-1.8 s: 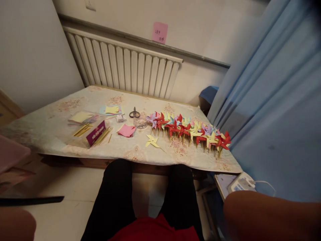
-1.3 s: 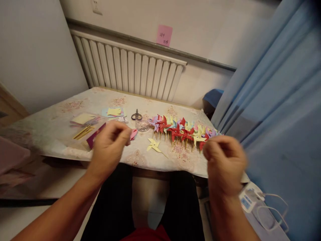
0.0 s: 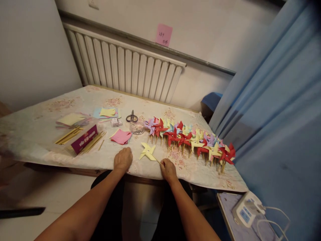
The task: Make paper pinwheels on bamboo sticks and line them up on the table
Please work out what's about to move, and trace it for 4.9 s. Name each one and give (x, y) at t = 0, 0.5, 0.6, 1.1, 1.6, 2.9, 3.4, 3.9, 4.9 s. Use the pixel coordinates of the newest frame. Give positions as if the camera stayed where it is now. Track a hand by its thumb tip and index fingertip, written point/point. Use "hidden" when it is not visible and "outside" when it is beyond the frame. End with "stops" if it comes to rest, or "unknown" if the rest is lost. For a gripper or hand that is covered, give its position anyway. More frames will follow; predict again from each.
yellow paper pinwheel on a bamboo stick: (148, 152) (150, 150) (150, 150) (150, 148) (151, 148) (154, 147) (155, 145) (159, 135) (150, 129)
left hand: (130, 152)/(129, 153) (130, 152)/(129, 153) (130, 152)/(129, 153) (131, 151)/(129, 153) (131, 151)/(129, 153) (131, 151)/(129, 153) (136, 153)/(136, 156) (158, 148)/(156, 149) (149, 137)/(147, 139)
right hand: (163, 164)/(161, 165) (163, 164)/(160, 164) (163, 164)/(160, 164) (162, 163)/(160, 164) (162, 163)/(160, 163) (163, 164)/(160, 164) (161, 162)/(159, 162) (159, 151)/(158, 152) (149, 145)/(149, 145)

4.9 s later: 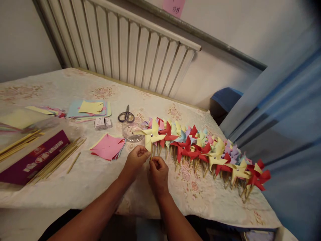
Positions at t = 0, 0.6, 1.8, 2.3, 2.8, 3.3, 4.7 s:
yellow paper pinwheel on a bamboo stick: (152, 137) (150, 137) (149, 138) (148, 137) (145, 137) (145, 137) (138, 133)
left hand: (150, 152)/(147, 153) (148, 150)/(144, 155) (150, 151)/(146, 155) (150, 151)/(146, 156) (148, 151)/(145, 155) (148, 151)/(145, 155) (144, 153)/(141, 156)

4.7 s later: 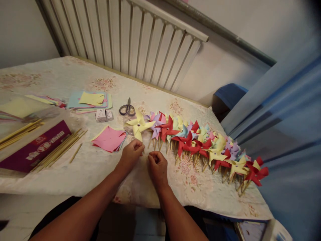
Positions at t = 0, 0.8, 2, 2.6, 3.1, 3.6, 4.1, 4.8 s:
yellow paper pinwheel on a bamboo stick: (139, 126) (146, 127) (150, 127) (152, 129) (155, 129) (151, 128) (144, 124) (150, 129)
right hand: (149, 156)/(149, 155) (165, 168)/(161, 170) (168, 171)/(165, 170) stops

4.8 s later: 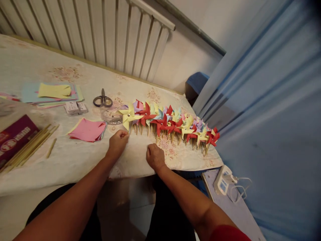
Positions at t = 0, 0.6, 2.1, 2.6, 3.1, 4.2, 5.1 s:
yellow paper pinwheel on a bamboo stick: (129, 117) (132, 128) (138, 131) (136, 130) (136, 134) (134, 133) (132, 132)
left hand: (128, 136)/(128, 137) (131, 146)/(130, 147) (131, 147)/(130, 149) (130, 147)/(130, 149) (129, 152)/(130, 153) (136, 151)/(135, 152) (121, 150)/(119, 151)
right hand: (149, 150)/(149, 150) (149, 149)/(149, 149) (149, 149)/(148, 149) (149, 150)/(148, 150) (149, 151)/(146, 153) (138, 154)/(136, 157) (140, 152)/(138, 153)

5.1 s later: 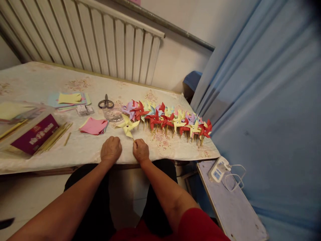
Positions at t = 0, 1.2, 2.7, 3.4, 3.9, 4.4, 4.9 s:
yellow paper pinwheel on a bamboo stick: (128, 127) (126, 127) (127, 127) (127, 127) (127, 127) (130, 126) (130, 120)
left hand: (119, 141)/(118, 143) (119, 141)/(118, 143) (119, 142)/(118, 143) (118, 142)/(118, 143) (118, 142)/(118, 143) (123, 140)/(123, 143) (131, 133)/(130, 134)
right hand: (135, 143)/(134, 144) (135, 143)/(133, 144) (135, 144)/(133, 145) (135, 144)/(133, 145) (135, 144)/(133, 145) (135, 143)/(133, 144) (132, 137)/(129, 138)

